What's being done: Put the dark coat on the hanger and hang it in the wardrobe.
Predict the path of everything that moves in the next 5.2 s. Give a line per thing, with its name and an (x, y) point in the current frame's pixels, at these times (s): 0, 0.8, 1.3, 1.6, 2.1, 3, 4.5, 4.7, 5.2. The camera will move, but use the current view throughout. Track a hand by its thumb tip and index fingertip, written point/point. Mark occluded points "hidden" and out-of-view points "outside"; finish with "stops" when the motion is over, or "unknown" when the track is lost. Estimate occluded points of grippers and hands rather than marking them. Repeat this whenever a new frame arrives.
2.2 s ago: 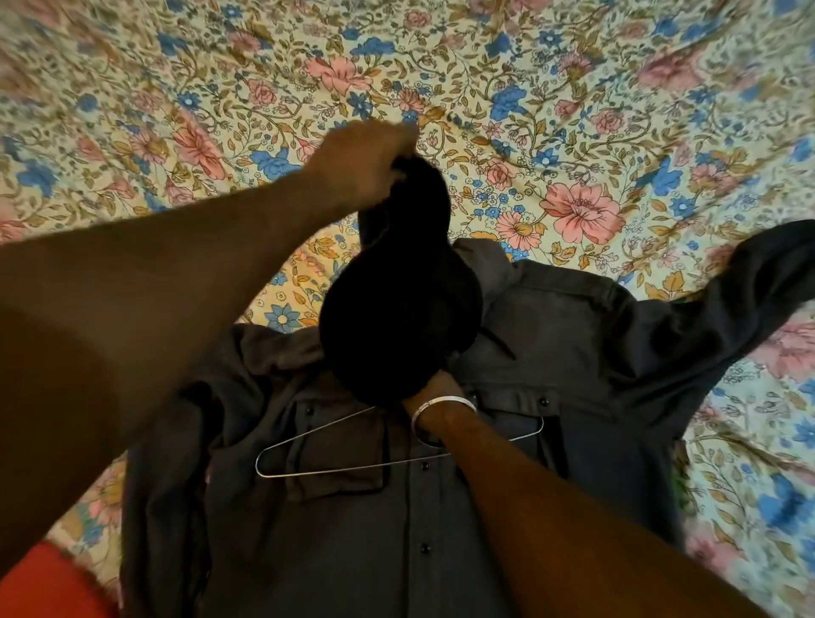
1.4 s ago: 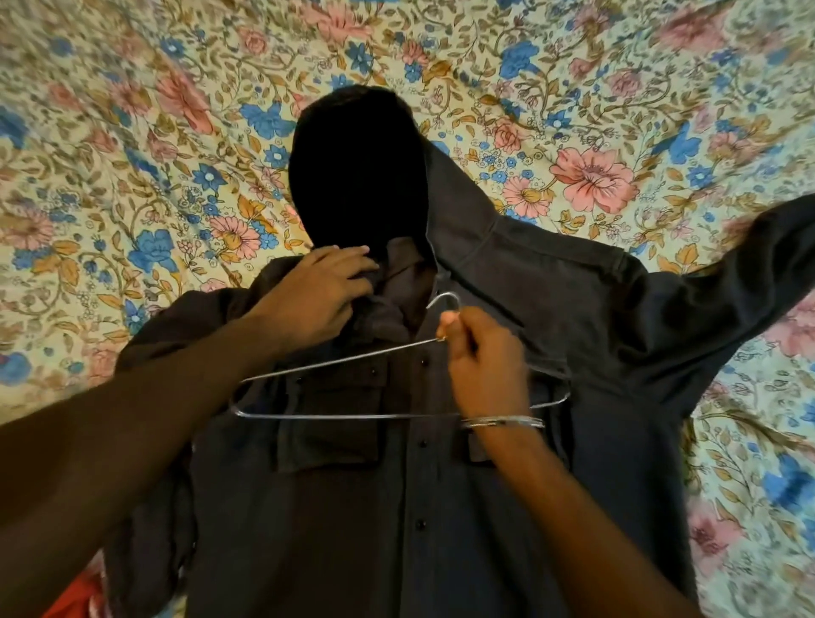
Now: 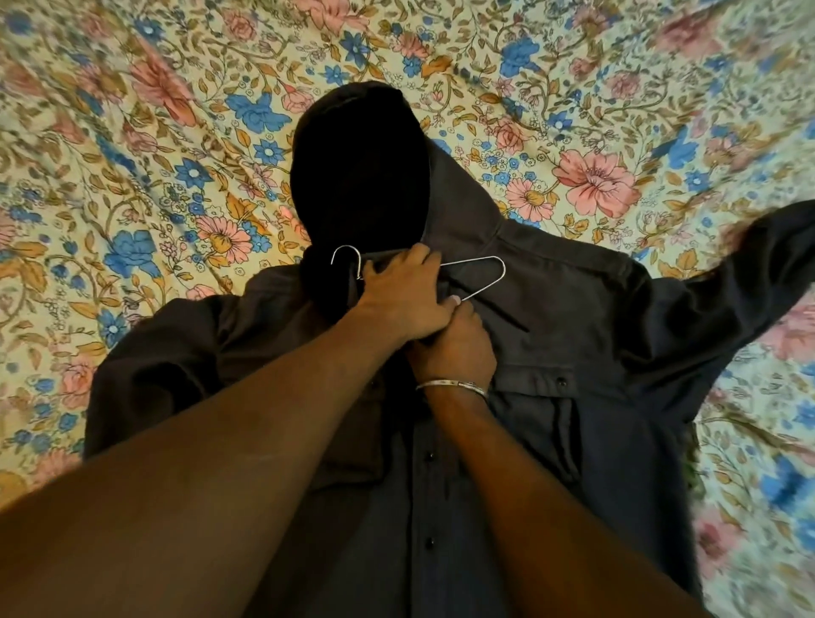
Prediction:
dark hooded coat: (414, 427) (423, 434) (419, 438) (422, 443) (421, 448) (420, 450) (416, 451) (416, 449) (424, 447)
wire hanger: (401, 287) (391, 300) (412, 275) (394, 265) stops
left hand: (454, 303)/(440, 254) (389, 308)/(429, 283) (405, 266)/(419, 216) (409, 404)/(407, 378) (426, 372)/(412, 368) (412, 370)/(412, 353) (416, 368)/(418, 370) (416, 370)/(420, 374) (394, 326)/(397, 292)
right hand: (412, 325)/(441, 312) (484, 336)/(485, 341) (416, 372)/(448, 361) (431, 372)/(441, 368) (439, 381)/(441, 374) (425, 378)/(429, 367) (424, 392)/(426, 375) (422, 391)/(424, 377) (483, 303)/(491, 303)

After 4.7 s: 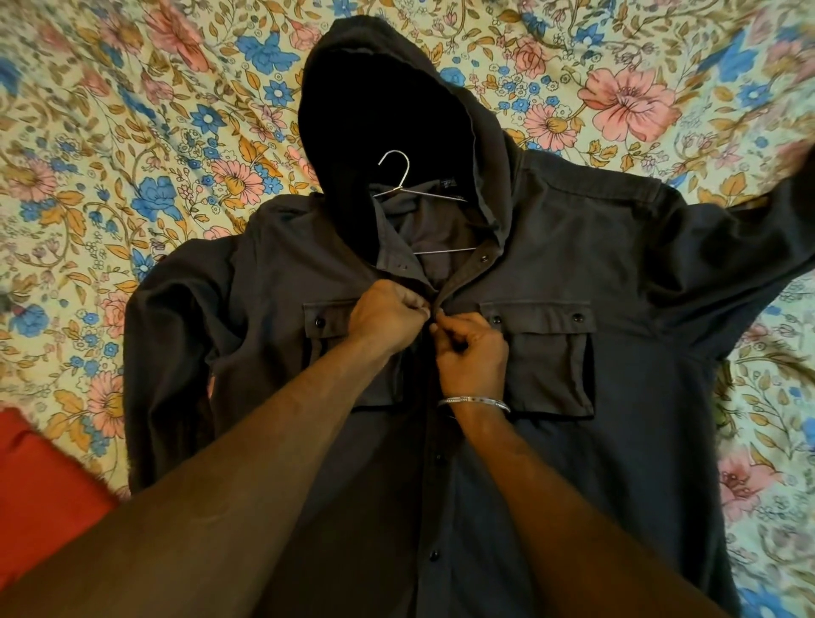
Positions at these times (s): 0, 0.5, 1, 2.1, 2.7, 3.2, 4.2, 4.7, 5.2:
dark hooded coat: (427, 382) (432, 378) (434, 377) (426, 374) (428, 370) (426, 355) (433, 384) (440, 388) (433, 387)
wire hanger: (405, 208) (405, 208) (405, 208) (405, 208) (405, 208) (405, 208) (412, 221) (432, 200) (426, 135)
left hand: (427, 307)/(431, 310) (402, 258)/(404, 223) (415, 223)/(416, 208) (435, 246)/(425, 220) (432, 258)/(416, 212) (415, 244)/(401, 204) (452, 388)/(433, 389) (332, 265)/(323, 229) (379, 314)/(343, 255)
right hand: (433, 327)/(435, 314) (493, 232)/(503, 234) (447, 234)/(454, 237) (437, 252)/(442, 251) (436, 266)/(437, 255) (435, 233)/(439, 244) (412, 227)/(418, 216) (448, 191)/(450, 185) (442, 127)/(432, 144)

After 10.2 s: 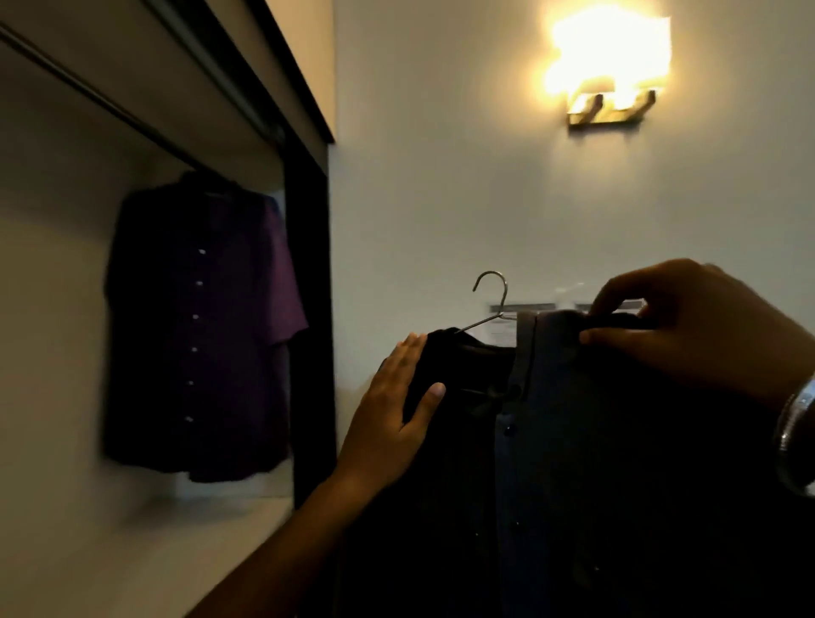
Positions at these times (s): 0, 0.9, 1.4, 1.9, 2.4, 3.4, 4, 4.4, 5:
dark hooded coat: (535, 497) (267, 273) (230, 276) (220, 263) (217, 270) (252, 285) (249, 278) (236, 278) (154, 253)
wire hanger: (497, 319) (246, 148) (215, 186) (201, 169) (205, 185) hidden hidden hidden hidden
purple button-up shirt: (204, 331) (204, 331) (204, 331) (204, 331) (204, 331) (204, 331) (104, 292) (127, 291) (6, 266)
blue printed polo shirt: hidden hidden hidden hidden hidden hidden (223, 286) (216, 280) (124, 263)
left hand: (439, 381)/(422, 329) (214, 214)/(196, 174) (151, 171)/(167, 129) (118, 161)/(134, 109) (120, 161)/(135, 110) (259, 222)/(268, 212) (243, 227)/(229, 204) (245, 219)/(233, 199) (141, 178)/(128, 149)
right hand: (574, 338)/(584, 330) (282, 145)/(289, 134) (249, 183)/(259, 174) (233, 171)/(246, 153) (229, 183)/(237, 169) (237, 234)/(239, 210) (214, 198)/(202, 189) (193, 185)/(183, 183) (86, 130)/(69, 102)

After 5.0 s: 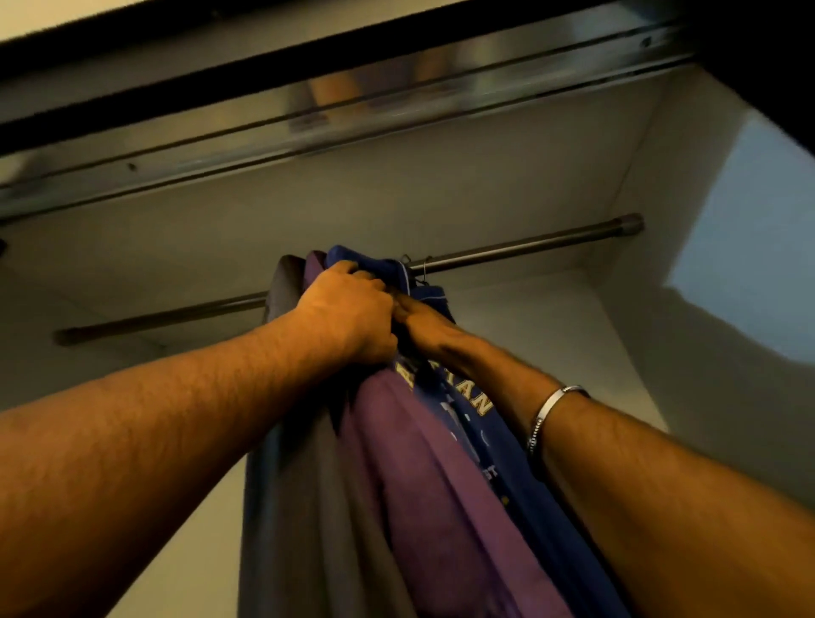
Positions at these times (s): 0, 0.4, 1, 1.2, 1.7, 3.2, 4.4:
dark hooded coat: (306, 491) outside (42, 545) (107, 540) outside outside outside
purple button-up shirt: (433, 491) (75, 568) (165, 546) (212, 540) (14, 569) outside outside
blue printed polo shirt: (497, 459) (282, 498) (343, 491) (361, 491) (225, 502) (18, 598) outside
left hand: (394, 337)/(391, 308) (206, 405)/(232, 323) (273, 386)/(275, 314) (313, 378)/(310, 300) (166, 410)/(171, 328) outside outside
right hand: (386, 315)/(376, 299) (264, 322)/(282, 293) (337, 336)/(378, 318) (332, 336)/(365, 318) (200, 357)/(239, 336) outside outside

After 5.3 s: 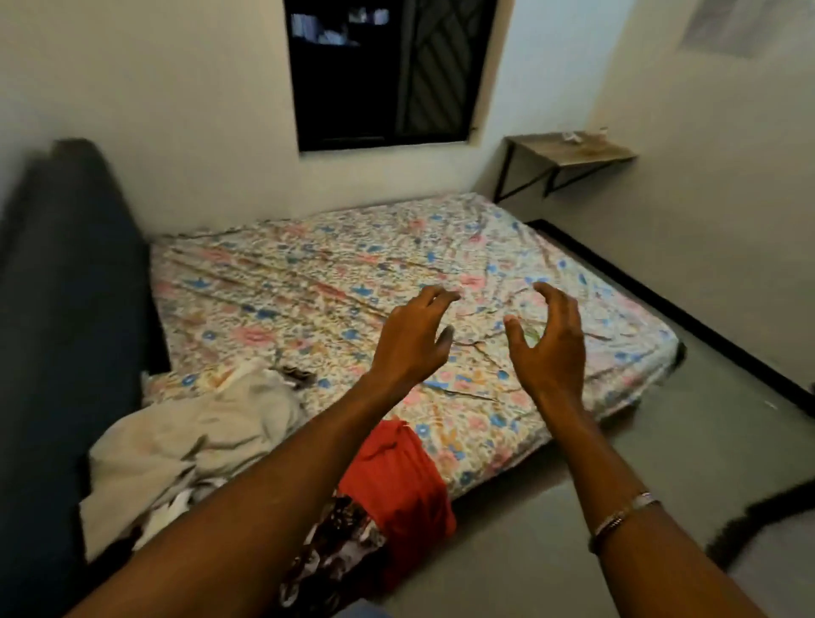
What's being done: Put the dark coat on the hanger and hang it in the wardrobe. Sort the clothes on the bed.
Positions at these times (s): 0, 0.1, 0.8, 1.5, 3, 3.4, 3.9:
red shirt with white trim: (401, 491) (401, 491) (401, 491) (374, 480) (403, 305) (424, 194) (414, 271)
left hand: (452, 328)/(456, 294) (394, 317)/(395, 289) (348, 412)/(345, 398) (377, 448)/(366, 434) (351, 237)/(352, 236) (373, 162)/(379, 149) (393, 287)/(397, 288)
right hand: (510, 317)/(535, 287) (450, 310)/(468, 283) (394, 385)/(391, 375) (389, 436)/(384, 437) (468, 244)/(486, 240) (491, 150)/(483, 145) (466, 271)/(467, 276)

